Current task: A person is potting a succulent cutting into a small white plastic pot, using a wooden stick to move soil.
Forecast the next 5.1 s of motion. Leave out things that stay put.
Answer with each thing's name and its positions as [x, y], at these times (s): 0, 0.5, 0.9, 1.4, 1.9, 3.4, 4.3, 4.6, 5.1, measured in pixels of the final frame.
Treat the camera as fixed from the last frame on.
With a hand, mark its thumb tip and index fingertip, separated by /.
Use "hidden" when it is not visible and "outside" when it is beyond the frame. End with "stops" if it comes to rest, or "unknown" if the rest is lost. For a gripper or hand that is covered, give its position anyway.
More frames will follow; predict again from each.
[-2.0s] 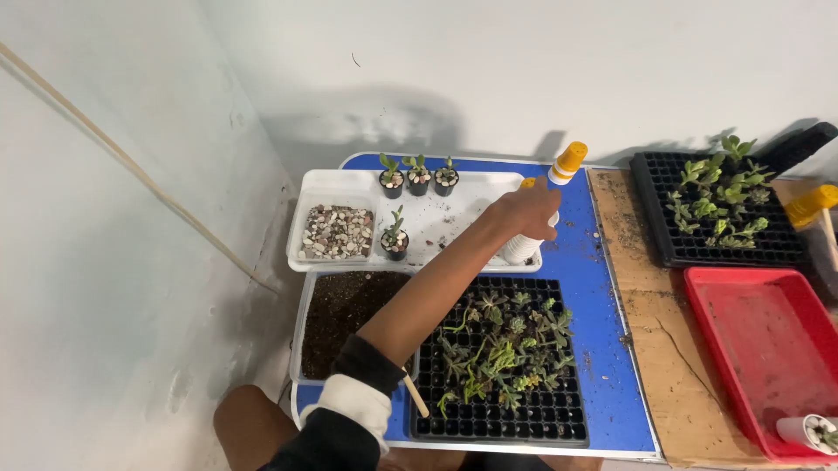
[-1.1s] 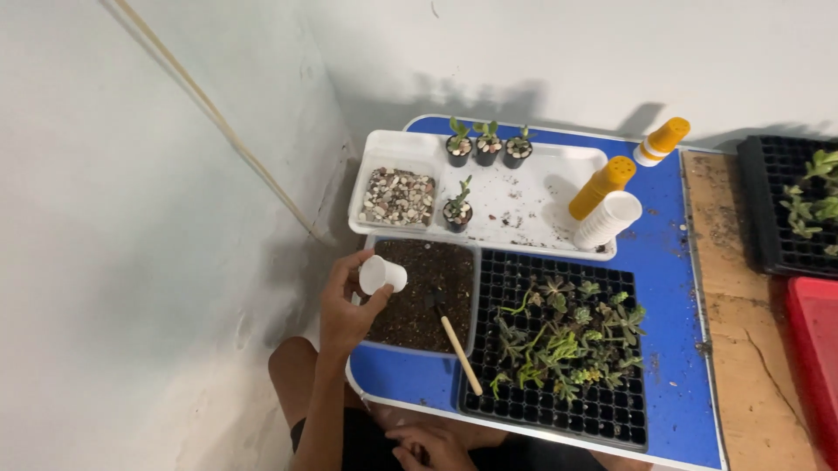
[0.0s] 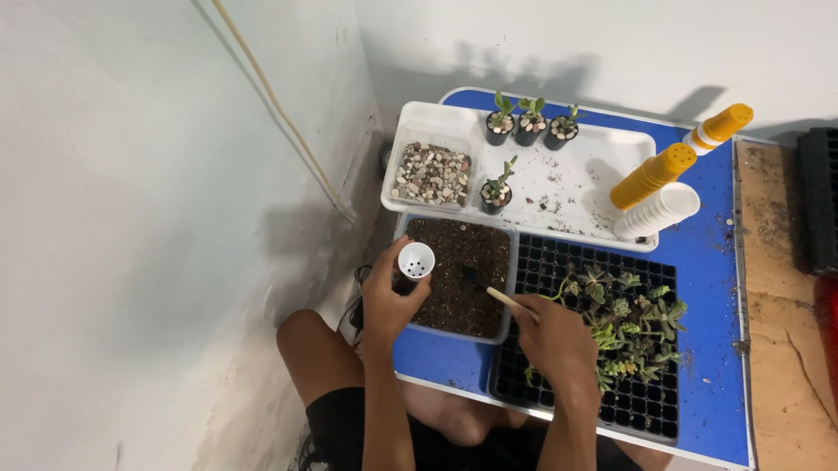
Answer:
small white plastic pot: [415, 262] [426, 263] [424, 263] [437, 270] [422, 265] [426, 267] [428, 267] [426, 266] [435, 272]
left hand: [427, 278]/[406, 238] [435, 279]/[412, 236] [435, 277]/[411, 237] [447, 290]/[422, 239] [427, 288]/[414, 244] [435, 281]/[419, 238] [428, 291]/[420, 243] [429, 287]/[420, 243] [441, 292]/[425, 245]
right hand: [517, 310]/[516, 302] [506, 294]/[503, 283] [508, 302]/[509, 295] [518, 300]/[520, 280] [507, 307]/[506, 289] [516, 302]/[510, 293] [521, 304]/[518, 284] [511, 309]/[507, 295] [526, 300]/[525, 279]

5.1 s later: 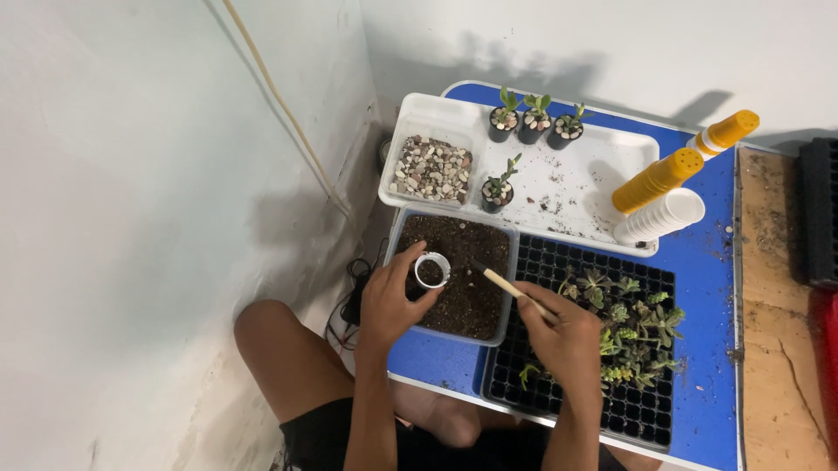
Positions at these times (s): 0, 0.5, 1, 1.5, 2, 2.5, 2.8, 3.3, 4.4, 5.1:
mini shovel with wooden handle: [503, 284] [495, 291] [502, 296] [500, 282] [480, 300] [515, 286] [497, 285] [479, 302] [507, 301] [490, 300]
right hand: [522, 303]/[521, 283] [512, 309]/[510, 290] [527, 308]/[521, 297] [518, 302]/[519, 282] [496, 309]/[496, 297] [535, 304]/[534, 285] [517, 304]/[519, 283] [497, 314]/[494, 302] [530, 317]/[529, 297] [519, 305]/[505, 296]

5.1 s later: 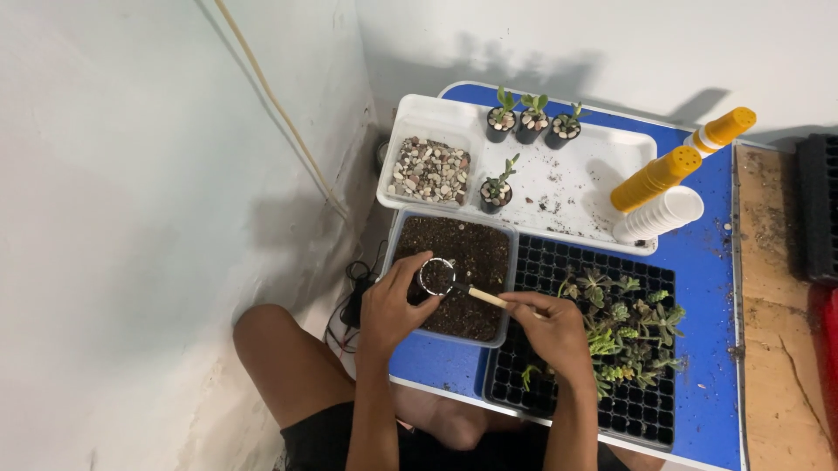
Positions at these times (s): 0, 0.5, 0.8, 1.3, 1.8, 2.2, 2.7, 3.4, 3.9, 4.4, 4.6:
mini shovel with wooden handle: [488, 298] [510, 293] [520, 289] [520, 292] [496, 304] [492, 315] stops
left hand: [439, 292]/[433, 253] [438, 286]/[421, 244] [430, 289]/[423, 254] [432, 289]/[424, 275] [432, 290]/[425, 276] [435, 291]/[427, 277] [434, 289]/[428, 278] [441, 290]/[430, 278] [444, 293]/[435, 277] stops
right hand: [518, 303]/[504, 294] [541, 300]/[526, 291] [539, 309]/[538, 285] [540, 311]/[540, 290] [513, 320]/[512, 304] [532, 327]/[533, 304] [632, 325]/[629, 304] [642, 356]/[625, 328] [618, 361]/[608, 335] [602, 368]/[596, 338] [580, 381]/[584, 349]

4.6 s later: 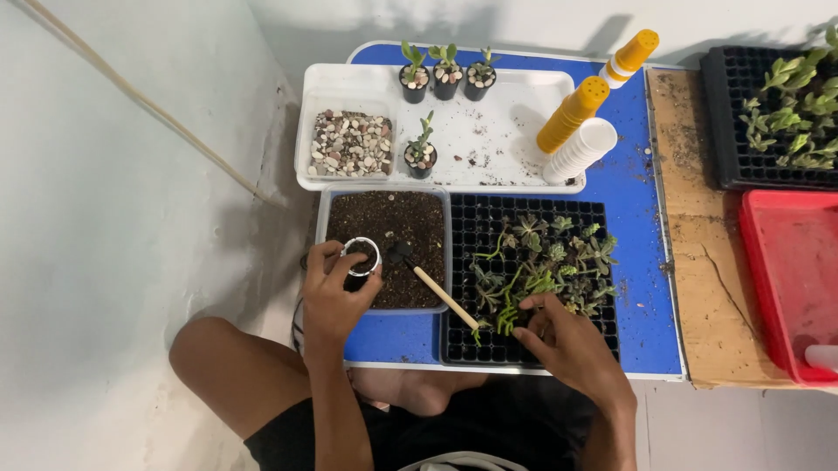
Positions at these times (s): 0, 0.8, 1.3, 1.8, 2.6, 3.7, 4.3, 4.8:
small white plastic pot: [360, 258] [371, 262] [374, 265] [391, 276] [382, 280] [388, 275] [388, 267] [382, 274]
green succulent cutting: [509, 314] [522, 312] [513, 268] [425, 260] [397, 276] [398, 267] [393, 258] [401, 263]
left hand: [376, 274]/[364, 260] [380, 285]/[361, 246] [384, 282]/[369, 239] [401, 296]/[390, 246] [401, 300]/[390, 256] [397, 293]/[389, 271] [388, 284]/[384, 262] [393, 291]/[383, 260]
right hand: [520, 335]/[522, 303] [513, 323]/[513, 312] [510, 272]/[506, 276] [414, 265]/[416, 264] [401, 285]/[397, 259] [384, 291]/[387, 244] [382, 285]/[396, 219] [392, 270]/[385, 254]

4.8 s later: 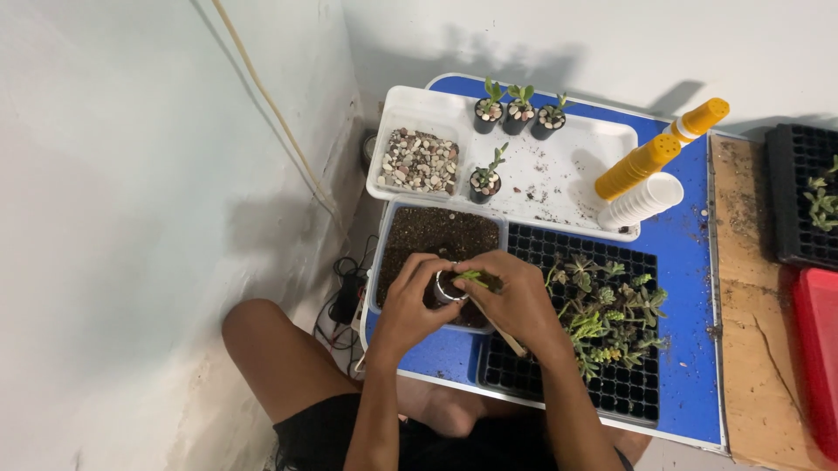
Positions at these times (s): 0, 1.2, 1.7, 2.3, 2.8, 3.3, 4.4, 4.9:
small white plastic pot: [449, 285] [450, 286] [454, 287] [451, 285] [444, 285] [446, 285] [446, 287] [426, 275]
mini shovel with wooden handle: [499, 328] [499, 328] [499, 328] [499, 328] [499, 328] [499, 328] [499, 328] [482, 307]
green succulent cutting: [473, 276] [465, 277] [471, 276] [461, 273] [450, 270] [454, 270] [452, 269] [429, 257]
left hand: [457, 303]/[452, 272] [457, 305]/[445, 265] [463, 305]/[450, 270] [457, 303]/[456, 272] [456, 301]/[455, 274] [455, 301]/[455, 272] [452, 299]/[453, 273] [437, 292]/[430, 263]
right hand: [462, 281]/[458, 266] [460, 284]/[452, 273] [469, 284]/[458, 270] [479, 288]/[449, 247] [484, 260]/[471, 225] [492, 278]/[481, 267] [484, 294]/[469, 244] [489, 334]/[496, 311]

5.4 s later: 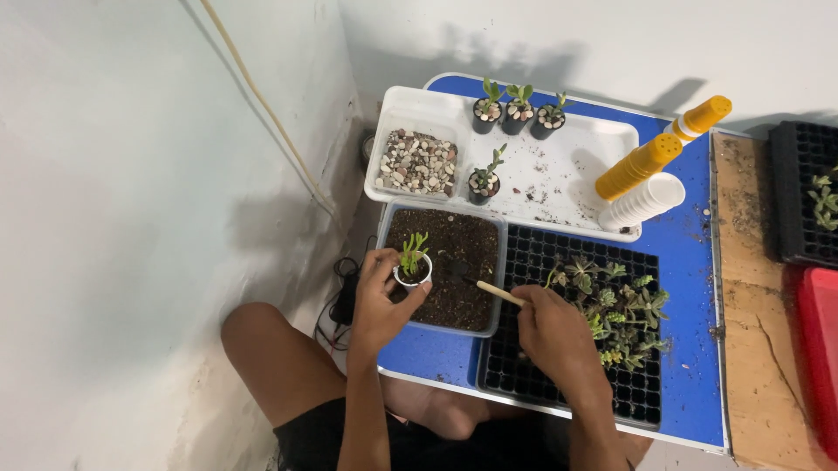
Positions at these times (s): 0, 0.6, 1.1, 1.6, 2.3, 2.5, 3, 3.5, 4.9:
small white plastic pot: [412, 271] [417, 270] [423, 271] [433, 277] [422, 272] [423, 271] [427, 271] [431, 271] [416, 270]
mini shovel with wooden handle: [496, 292] [478, 306] [518, 288] [500, 271] [513, 281] [485, 296] [492, 289] [472, 308] [502, 304]
green succulent cutting: [412, 254] [416, 255] [425, 254] [445, 256] [423, 253] [422, 255] [431, 255] [432, 260] [413, 258]
left hand: [426, 288]/[414, 261] [431, 287]/[416, 260] [436, 286]/[417, 258] [451, 283]/[433, 259] [440, 281]/[422, 255] [442, 281]/[423, 251] [441, 288]/[423, 240] [445, 289]/[427, 249] [443, 281]/[414, 251]
right hand: [527, 311]/[518, 295] [496, 318]/[502, 314] [540, 300]/[546, 296] [528, 268]/[539, 268] [534, 284]/[537, 280] [510, 297]/[508, 291] [525, 306]/[512, 295] [482, 354]/[481, 323] [507, 330]/[508, 315]

